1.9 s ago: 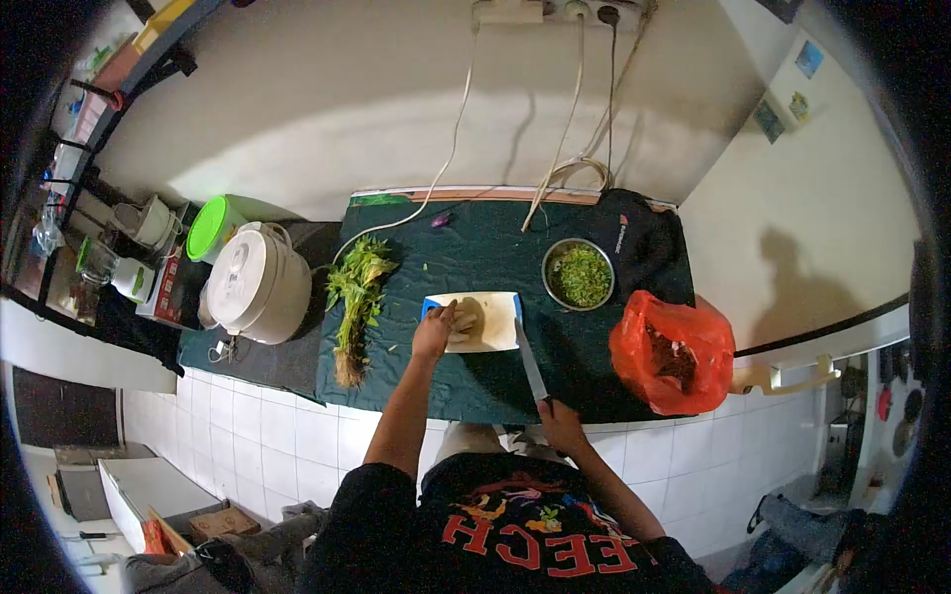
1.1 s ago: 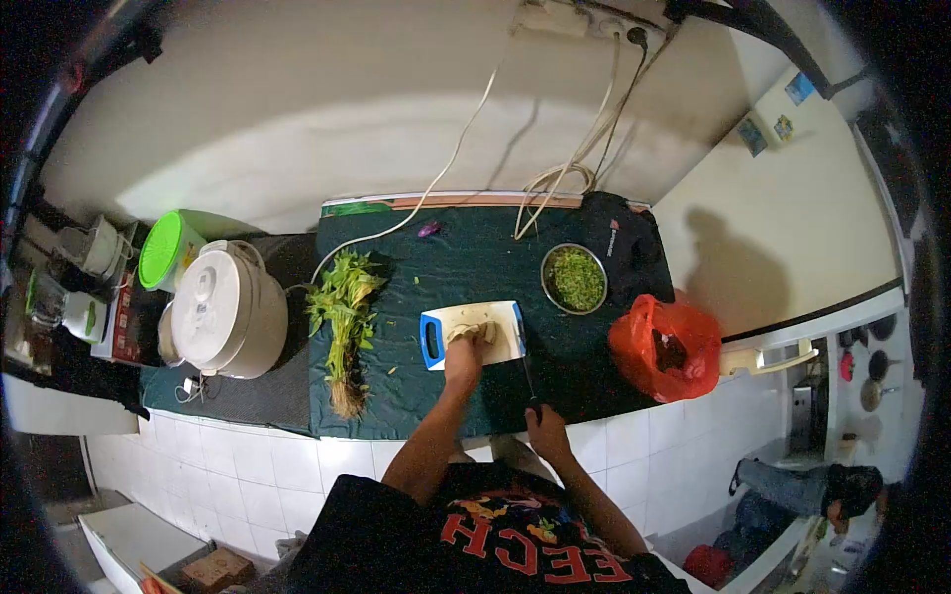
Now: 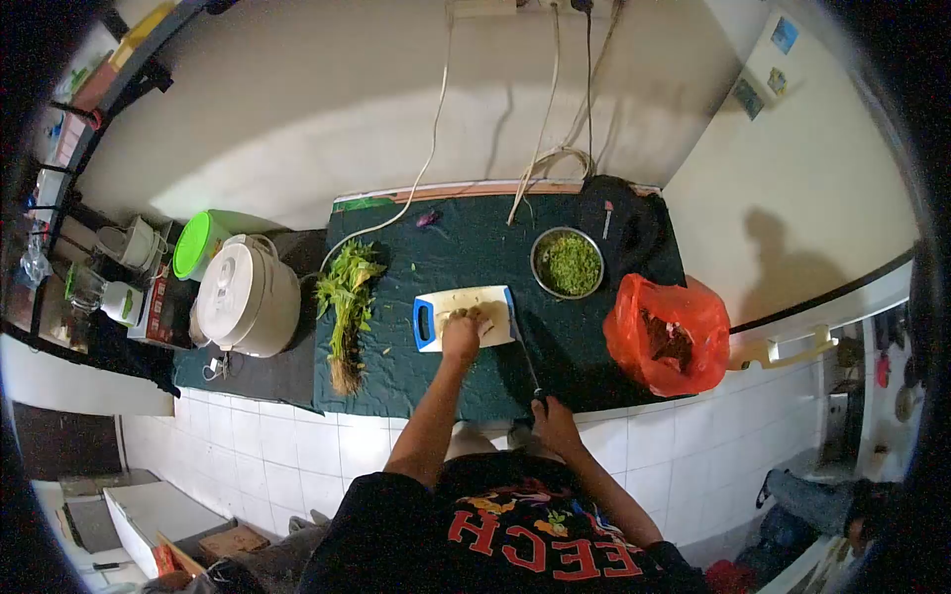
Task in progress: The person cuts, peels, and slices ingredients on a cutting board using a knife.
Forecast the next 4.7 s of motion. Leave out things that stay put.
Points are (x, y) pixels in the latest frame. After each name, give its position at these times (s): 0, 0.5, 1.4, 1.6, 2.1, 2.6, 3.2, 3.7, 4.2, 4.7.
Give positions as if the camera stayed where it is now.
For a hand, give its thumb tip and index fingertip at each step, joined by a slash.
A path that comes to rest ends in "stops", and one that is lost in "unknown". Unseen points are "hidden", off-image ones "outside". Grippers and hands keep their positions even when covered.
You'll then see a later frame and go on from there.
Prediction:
kitchen knife with black handle: (530, 364) (521, 363) (498, 350) (495, 349) (496, 349) (496, 349) (497, 334) stops
right hand: (535, 404)/(545, 405) (526, 398)/(535, 403) (496, 384)/(510, 387) (491, 381)/(506, 385) (491, 385)/(505, 385) (490, 389)/(503, 389) (496, 368)/(508, 374) (492, 379)/(506, 378) (499, 362)/(510, 367) (493, 365)/(505, 370)

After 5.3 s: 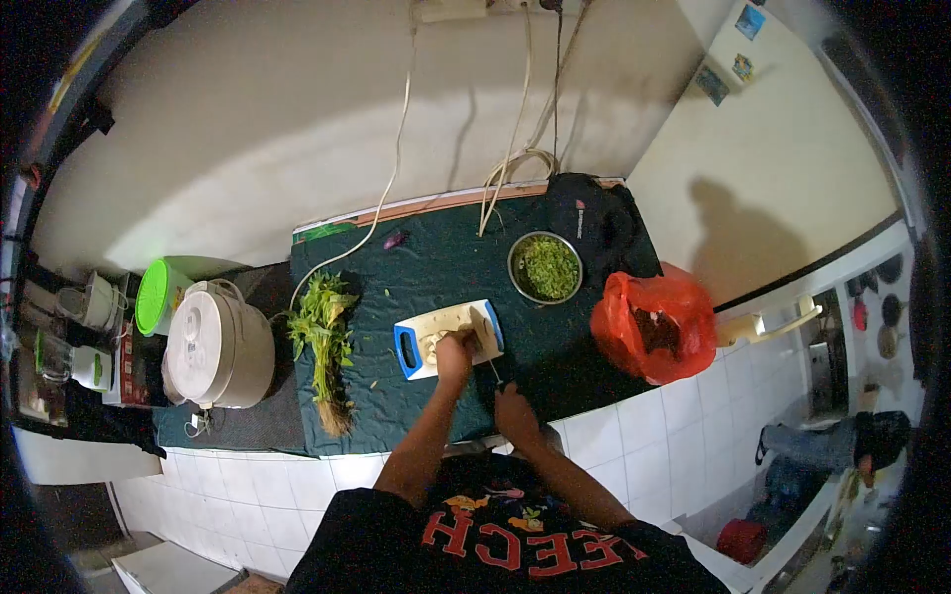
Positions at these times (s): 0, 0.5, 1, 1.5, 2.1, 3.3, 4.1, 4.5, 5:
kitchen knife with black handle: (490, 359) (482, 353) (488, 364) (481, 354) (482, 358) (498, 352) (515, 365) (514, 362) (544, 402)
left hand: (472, 342)/(471, 335) (471, 338)/(469, 332) (469, 341)/(468, 333) (469, 339)/(466, 333) (470, 340)/(470, 334) (473, 339)/(467, 335) (477, 361)/(499, 348) (458, 323)/(464, 307) (430, 359)/(441, 341)
right hand: (497, 395)/(509, 394) (487, 384)/(500, 385) (499, 403)/(511, 402) (485, 392)/(497, 392) (485, 398)/(498, 394) (511, 387)/(522, 386) (533, 392)/(546, 383) (545, 402)/(558, 393) (555, 438)/(568, 434)

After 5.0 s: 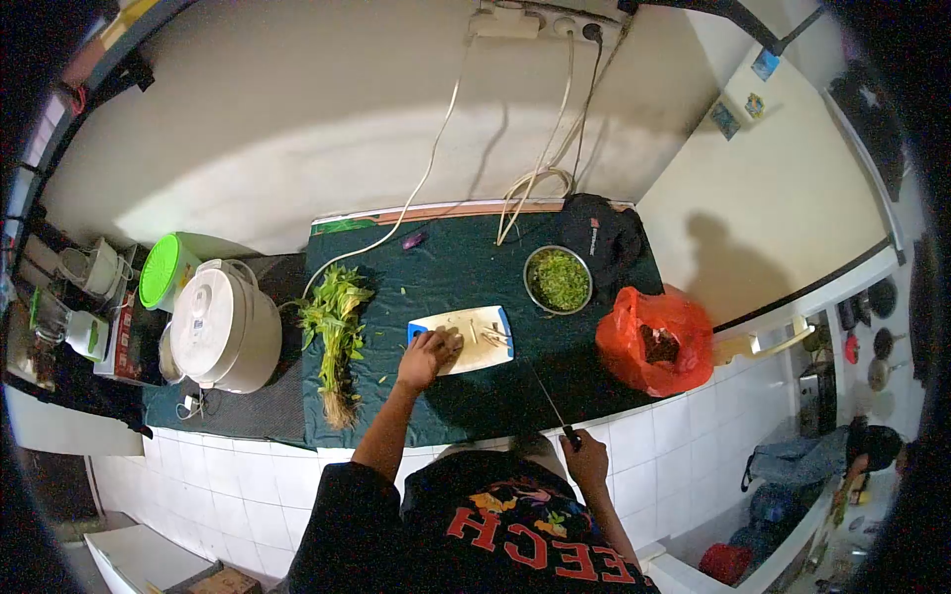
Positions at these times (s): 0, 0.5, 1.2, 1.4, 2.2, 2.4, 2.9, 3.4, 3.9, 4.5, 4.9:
kitchen knife with black handle: (553, 405) (563, 412) (556, 408) (549, 408) (522, 382) (509, 362) (504, 355) (500, 351) (497, 344) stops
pile of pale eggplant slices: (441, 345) (452, 299) stops
bunch of thin eggplant strips: (490, 336) (490, 336) (461, 335) (456, 335) (476, 335) stops
left hand: (444, 357)/(457, 340) (454, 304)/(457, 287) (464, 344)/(468, 337) (453, 346)/(455, 338) (476, 343)/(481, 337) (474, 347)/(480, 341) (478, 352)/(482, 346) (476, 350)/(483, 345) (479, 349)/(481, 345) (475, 347)/(475, 334) (474, 344)/(475, 331)
right hand: (562, 440)/(574, 437) (569, 450)/(581, 450) (567, 445)/(578, 446) (558, 441)/(569, 441) (525, 411)/(535, 406) (515, 392)/(524, 388) (509, 395)/(519, 393) (504, 386)/(517, 387) (501, 377)/(512, 377) (497, 385)/(509, 385) (495, 386)/(507, 384)

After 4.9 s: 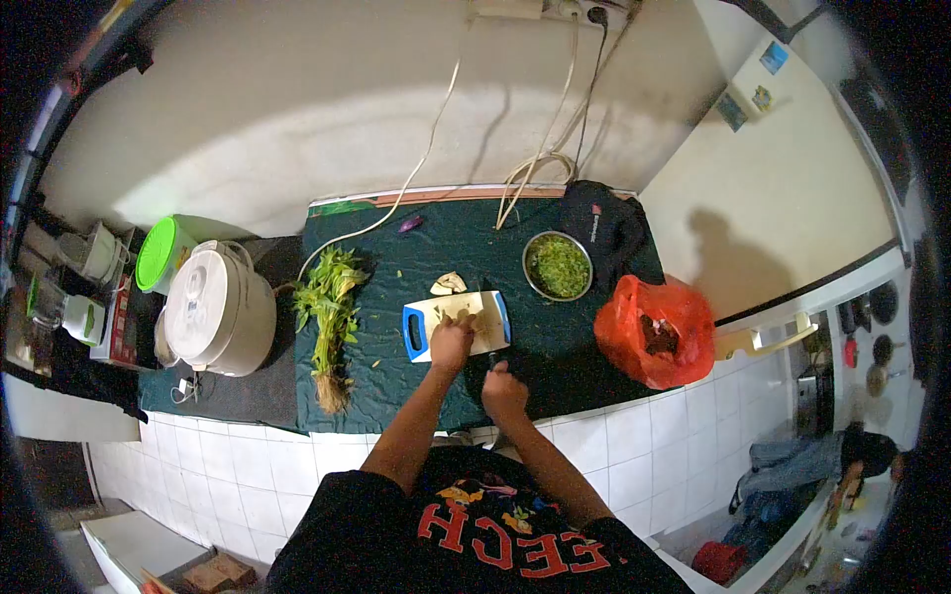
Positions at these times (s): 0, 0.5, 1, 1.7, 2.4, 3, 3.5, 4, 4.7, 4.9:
kitchen knife with black handle: (489, 330) (487, 330) (484, 325) (483, 326) (480, 329) (476, 320) (474, 322) (473, 319) (487, 322) (481, 333)
bunch of thin eggplant strips: (474, 324) (472, 324) (471, 324) (471, 325) (471, 329) (469, 326) (468, 328) (467, 329) (465, 326) (440, 327)
left hand: (470, 329)/(471, 316) (467, 331)/(469, 318) (470, 331)/(468, 320) (468, 331)/(466, 321) (465, 336)/(470, 322) (467, 333)/(465, 324) (467, 335)/(465, 327) (467, 335)/(464, 327) (461, 337)/(464, 319) (429, 324)/(429, 305)

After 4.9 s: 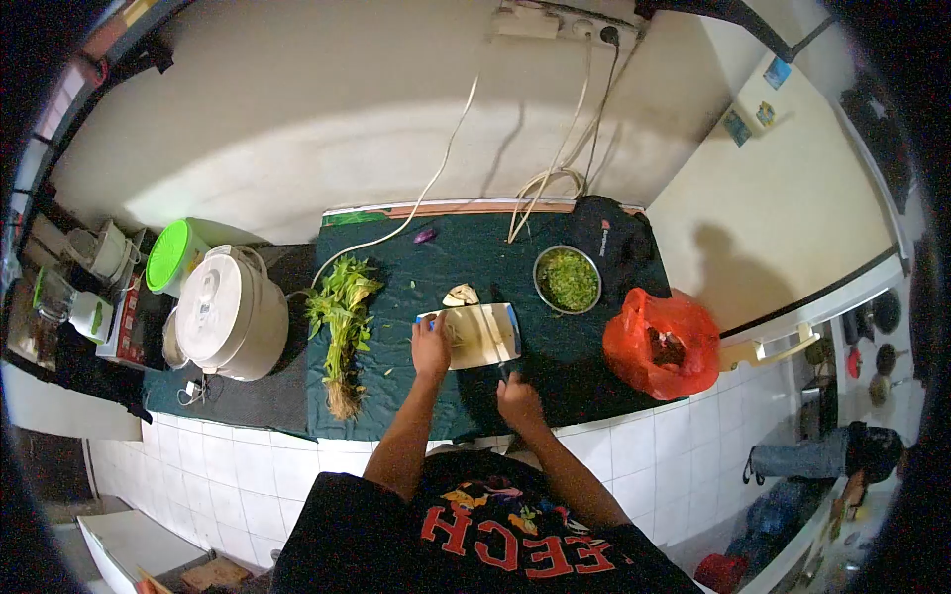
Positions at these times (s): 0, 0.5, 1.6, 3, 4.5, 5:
kitchen knife with black handle: (493, 343) (509, 350) (501, 348) (493, 341) (481, 338) (480, 330)
bunch of thin eggplant strips: (453, 337) (460, 331) (482, 339) (476, 337) (474, 341) (469, 341)
left hand: (442, 334)/(443, 315) (456, 333)/(460, 330) (480, 347)/(482, 345) (474, 345)/(473, 343) stops

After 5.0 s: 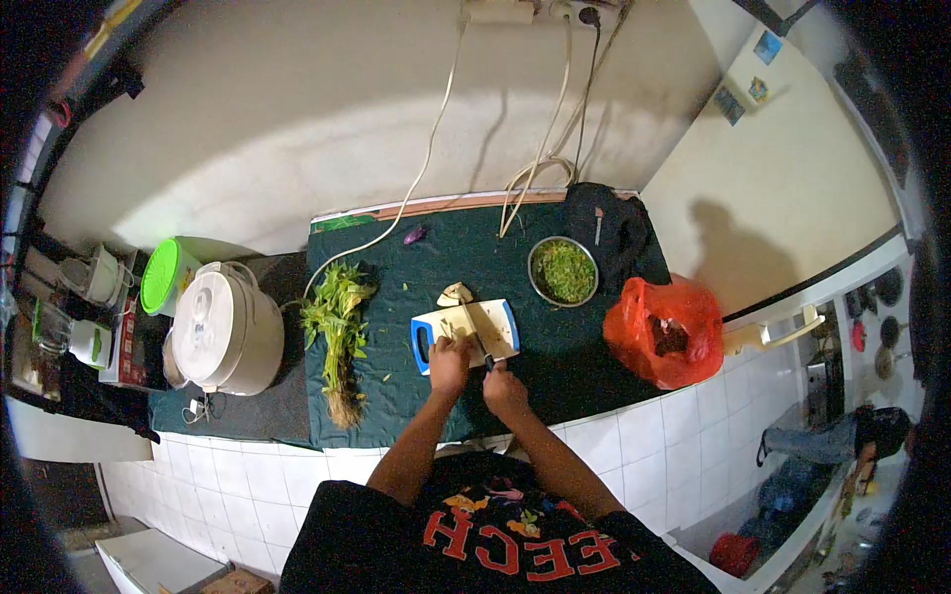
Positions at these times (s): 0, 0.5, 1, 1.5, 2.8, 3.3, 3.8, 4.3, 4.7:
kitchen knife with black handle: (475, 330) (479, 343) (500, 362) (493, 367) (503, 344) (496, 343) (490, 339) stops
left hand: (468, 350)/(467, 340) (445, 329)/(449, 318) (444, 333)/(447, 327) (457, 338)/(456, 332) (478, 344)/(480, 341) (476, 346)/(482, 341) (475, 346)/(474, 341) (469, 348)/(469, 341) (469, 344)/(464, 339)
right hand: (489, 375)/(502, 372) (486, 385)/(495, 379) (508, 404)/(519, 400) (503, 408)/(514, 403) (509, 383)/(521, 384) (500, 381)/(511, 382) (496, 382)/(505, 387) (492, 376)/(507, 374) (487, 378)/(502, 378)

